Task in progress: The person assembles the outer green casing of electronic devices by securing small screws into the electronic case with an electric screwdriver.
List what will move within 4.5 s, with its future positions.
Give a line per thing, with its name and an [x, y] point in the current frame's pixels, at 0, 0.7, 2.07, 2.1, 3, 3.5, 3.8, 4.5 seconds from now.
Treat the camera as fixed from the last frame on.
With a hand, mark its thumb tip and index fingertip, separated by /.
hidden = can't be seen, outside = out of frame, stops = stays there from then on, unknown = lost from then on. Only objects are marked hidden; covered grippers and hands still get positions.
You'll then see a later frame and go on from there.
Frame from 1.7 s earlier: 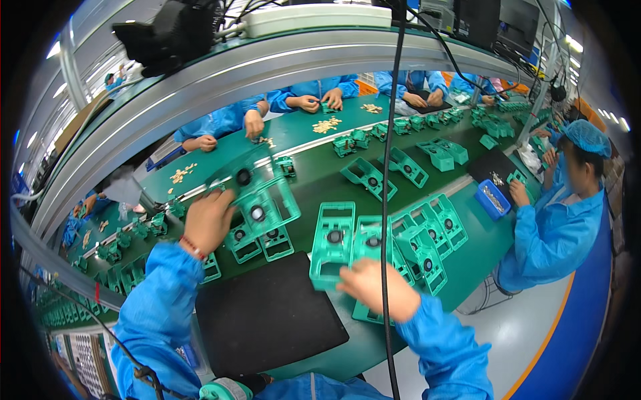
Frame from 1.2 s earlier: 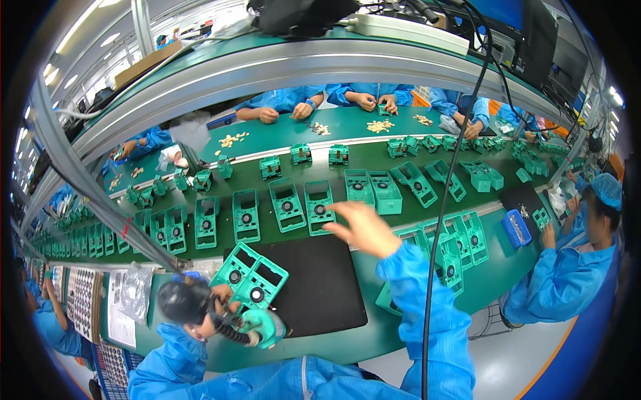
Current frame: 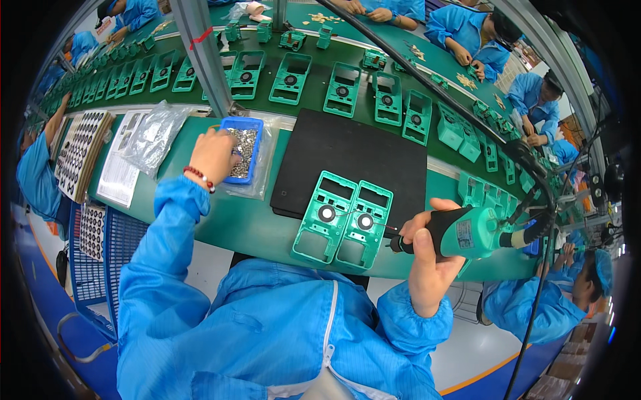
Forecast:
green and black electric screwdriver: [463, 233] [404, 204] [360, 207] [362, 205] [346, 176] [338, 169] [336, 170] [332, 160]
green plastic casing: [324, 217] [324, 217] [324, 217] [324, 217] [324, 217] [324, 217] [312, 200] [267, 177]
left hand: [236, 159]/[236, 154] [253, 172]/[256, 166] [317, 235]/[317, 217] [316, 235]/[316, 213] [233, 161]/[231, 157] [270, 197]/[270, 189] [312, 243]/[317, 234] [302, 223]/[302, 218]
right hand: [411, 231]/[437, 199] [376, 224]/[401, 175] [325, 259]/[340, 192] [324, 258]/[338, 191] [339, 184]/[346, 175] [326, 178]/[336, 174] [323, 181]/[332, 174] [312, 181]/[352, 141]

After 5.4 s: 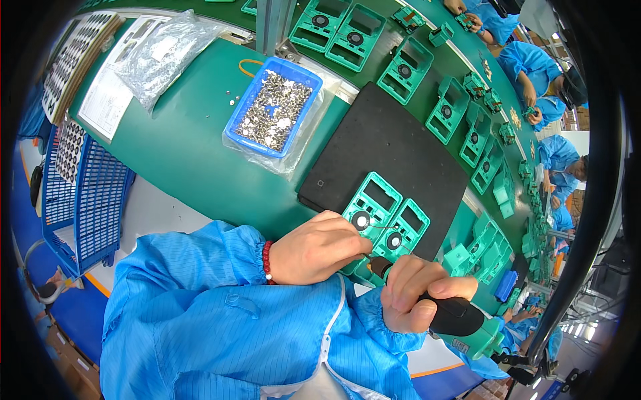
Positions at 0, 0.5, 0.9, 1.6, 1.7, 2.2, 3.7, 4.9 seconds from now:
green and black electric screwdriver: [456, 318] [444, 289] [436, 267] [430, 260] [435, 261] [447, 320] [439, 298] [418, 240]
left hand: [357, 258]/[369, 248] [307, 146]/[319, 129] [271, 116]/[274, 107] [349, 276]/[362, 269] [352, 275]/[364, 268] [346, 253]/[360, 242] [335, 229]/[347, 216] [321, 177]/[323, 179]
right hand: [423, 315]/[438, 290] [416, 276]/[428, 261] [409, 252]/[419, 242] [397, 250]/[412, 235] [405, 252]/[418, 236] [413, 323]/[428, 293] [401, 300]/[418, 267] [367, 221]/[392, 211]

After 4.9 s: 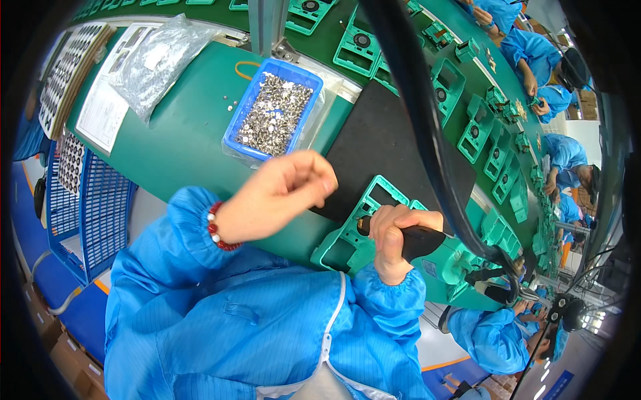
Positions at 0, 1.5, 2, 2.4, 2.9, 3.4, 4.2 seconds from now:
green and black electric screwdriver: [429, 248] [463, 342] [462, 336] [475, 283] [461, 271] [452, 263] [481, 321]
green plastic casing: [356, 228] [356, 228] [356, 228] [356, 228] [356, 228] [377, 230] [401, 239]
left hand: [327, 185]/[329, 186] [364, 272]/[364, 263] [367, 275]/[368, 263] [313, 203]/[327, 198] [306, 204]/[319, 214] [333, 217]/[342, 236] [380, 269]/[384, 263]
right hand: [376, 230]/[402, 219] [408, 344]/[445, 317] [418, 338]/[446, 309] [455, 266]/[463, 254] [439, 249]/[447, 241] [414, 246]/[434, 237] [437, 318]/[466, 294]

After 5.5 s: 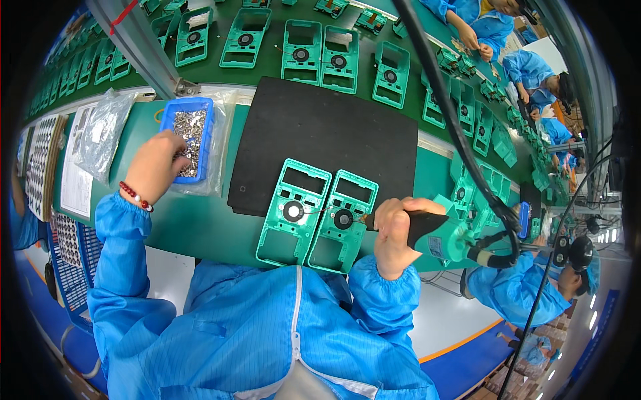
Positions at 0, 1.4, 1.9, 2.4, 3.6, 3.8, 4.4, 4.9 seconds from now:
green and black electric screwdriver: [436, 234] [436, 270] [429, 299] [435, 289] [405, 245] [406, 245] [407, 286] [407, 293]
green plastic casing: [292, 213] [290, 199] [280, 208] stops
left hand: [181, 154]/[180, 144] [326, 248]/[329, 237] [325, 254]/[328, 245] [295, 225]/[297, 196] [252, 191]/[245, 188] [308, 252]/[310, 242] [324, 253]/[323, 249] [322, 258]/[328, 247]
right hand: [399, 211]/[411, 203] [375, 271]/[403, 239] [351, 303]/[390, 276] [364, 287]/[400, 257] [359, 234]/[378, 220] [351, 233]/[376, 220] [345, 288]/[375, 263] [336, 285]/[368, 261]

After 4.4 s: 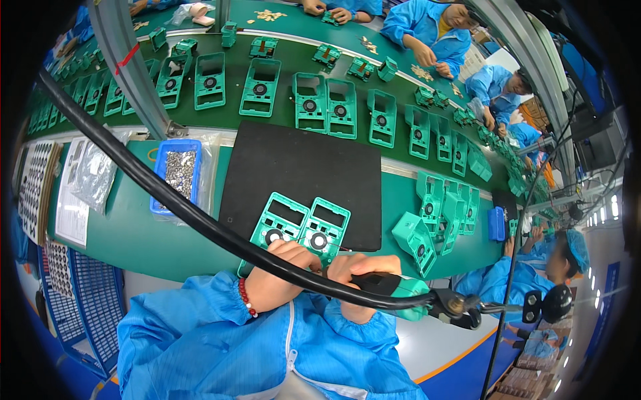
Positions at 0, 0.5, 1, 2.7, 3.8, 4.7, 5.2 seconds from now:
green and black electric screwdriver: [393, 290] [394, 296] [393, 301] [229, 219] [229, 219] [287, 151] [386, 238]
green plastic casing: [275, 230] [275, 230] [275, 230] [279, 87] [333, 111] stops
green plastic casing: [320, 237] [320, 237] [320, 237] [319, 100] [361, 118] stops
green plastic casing: [309, 102] [309, 102] [309, 102] [387, 127] [395, 125] stops
green plastic casing: [340, 108] [340, 108] [340, 108] [416, 139] [424, 135] stops
green plastic casing: hidden hidden hidden hidden [442, 201] [253, 238] [254, 233]
green plastic casing: hidden hidden hidden hidden [465, 202] [299, 235] [276, 234]
left hand: [314, 275]/[313, 270] [313, 279]/[317, 267] [315, 280]/[316, 269] [289, 139]/[277, 127] [422, 136]/[420, 169] [280, 217]/[293, 161] [170, 196]/[164, 189]
right hand: [334, 290]/[357, 266] [326, 288]/[351, 265] [325, 302]/[344, 272] [386, 115]/[410, 122] [445, 214]/[454, 213] [282, 275]/[280, 271] [349, 296]/[369, 171]

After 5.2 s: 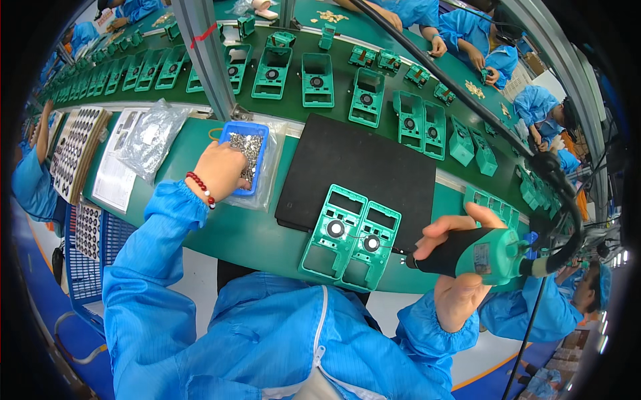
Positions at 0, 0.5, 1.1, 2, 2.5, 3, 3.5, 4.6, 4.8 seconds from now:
green and black electric screwdriver: [473, 255] [442, 236] [416, 230] [410, 229] [427, 271] [428, 280] [427, 277] [404, 247] [405, 249]
green plastic casing: [334, 232] [334, 232] [334, 232] [333, 215] [328, 215] [311, 211] stops
left hand: [242, 181]/[236, 172] [249, 171]/[240, 172] [280, 220]/[285, 211] [332, 256]/[337, 243] [341, 258]/[337, 245] [340, 260]/[337, 249] [332, 258]/[335, 249] [246, 165]/[245, 152] [245, 163]/[245, 153]
right hand: [475, 297]/[470, 198] [400, 222]/[399, 203] [369, 211]/[377, 202] [357, 215]/[369, 203] [379, 274]/[384, 242] [356, 291]/[373, 252] [348, 285]/[362, 250] [353, 243]/[365, 224] [356, 245]/[367, 225]

